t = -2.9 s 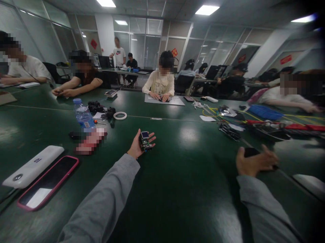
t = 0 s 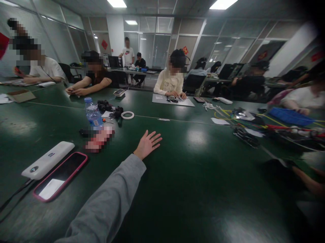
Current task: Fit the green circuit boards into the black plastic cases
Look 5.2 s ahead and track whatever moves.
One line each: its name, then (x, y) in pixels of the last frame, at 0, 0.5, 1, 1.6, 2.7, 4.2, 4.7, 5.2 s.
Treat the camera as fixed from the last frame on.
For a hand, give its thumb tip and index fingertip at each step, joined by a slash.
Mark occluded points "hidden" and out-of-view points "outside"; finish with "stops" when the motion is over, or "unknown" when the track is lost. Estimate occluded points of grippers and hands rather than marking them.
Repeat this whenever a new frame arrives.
black plastic case: (282, 175) hidden hidden (158, 150) stops

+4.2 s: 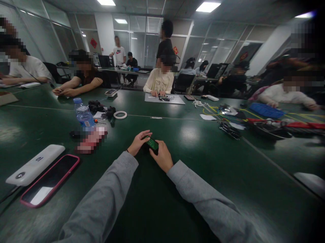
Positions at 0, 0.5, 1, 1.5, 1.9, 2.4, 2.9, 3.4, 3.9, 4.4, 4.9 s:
left hand: (150, 138)/(150, 131) (150, 138)/(150, 131) (152, 141)/(151, 131) (152, 141)/(152, 131) (151, 141)/(151, 131) (149, 137)/(150, 131) (149, 136)/(149, 130) (150, 131)/(158, 137) (142, 130)/(152, 136) (141, 131)/(154, 135) (141, 130)/(154, 133)
right hand: (152, 149)/(155, 141) (152, 149)/(155, 141) (152, 149)/(155, 141) (152, 149)/(155, 141) (152, 149)/(155, 142) (152, 150)/(155, 141) (154, 148)/(158, 140) (160, 147)/(160, 137) (154, 148)/(156, 138) (150, 149)/(151, 141) (149, 152)/(151, 142)

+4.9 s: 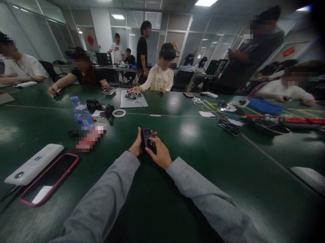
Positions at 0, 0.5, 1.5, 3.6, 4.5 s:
green circuit board with small screen: (149, 138) (150, 138) (146, 139) (145, 138) (153, 134)
black plastic case: (148, 140) (149, 140) (157, 135) (253, 154) (253, 154)
right hand: (148, 149)/(150, 139) (148, 149)/(152, 138) (157, 140)/(160, 130) (215, 141)/(226, 135) (150, 140)/(157, 129)

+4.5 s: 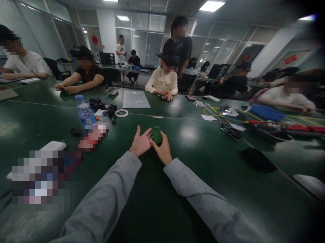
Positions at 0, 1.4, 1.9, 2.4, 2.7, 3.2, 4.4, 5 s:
green circuit board with small screen: (157, 135) hidden hidden (242, 148) (173, 136) (158, 139) (156, 137) (149, 140)
black plastic case: (258, 160) (258, 160) (258, 160) (242, 150) (176, 137) (161, 140) (160, 138) (152, 142)
left hand: (140, 126)/(154, 127) (145, 131)/(150, 131) (145, 131)/(150, 131) (146, 131)/(151, 131) (146, 131)/(149, 129) (150, 133)/(149, 129) (152, 132)/(153, 130) (140, 129)/(151, 131)

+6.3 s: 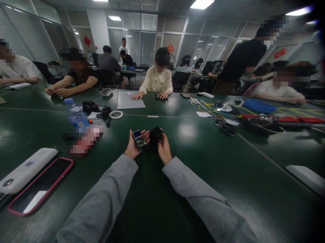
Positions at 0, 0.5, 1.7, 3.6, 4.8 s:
green circuit board with small screen: (139, 140) (141, 141) (143, 141) (140, 140) (154, 137)
black plastic case: (156, 136) (157, 140) (153, 140) (255, 161) (255, 161)
right hand: (160, 140)/(161, 131) (162, 139)/(162, 138) (161, 132)/(159, 133) unknown

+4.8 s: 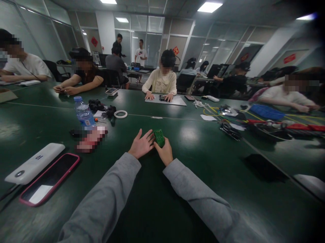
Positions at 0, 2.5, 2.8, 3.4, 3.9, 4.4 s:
green circuit board with small screen: (159, 138) hidden (248, 152) (156, 142) stops
black plastic case: (265, 167) hidden (244, 157) (157, 145) (159, 147) (158, 151)
left hand: (142, 129)/(153, 129) (146, 131)/(154, 132) (147, 131)/(154, 131) (150, 134)/(152, 133) (153, 140)/(151, 133) (154, 142)/(151, 134)

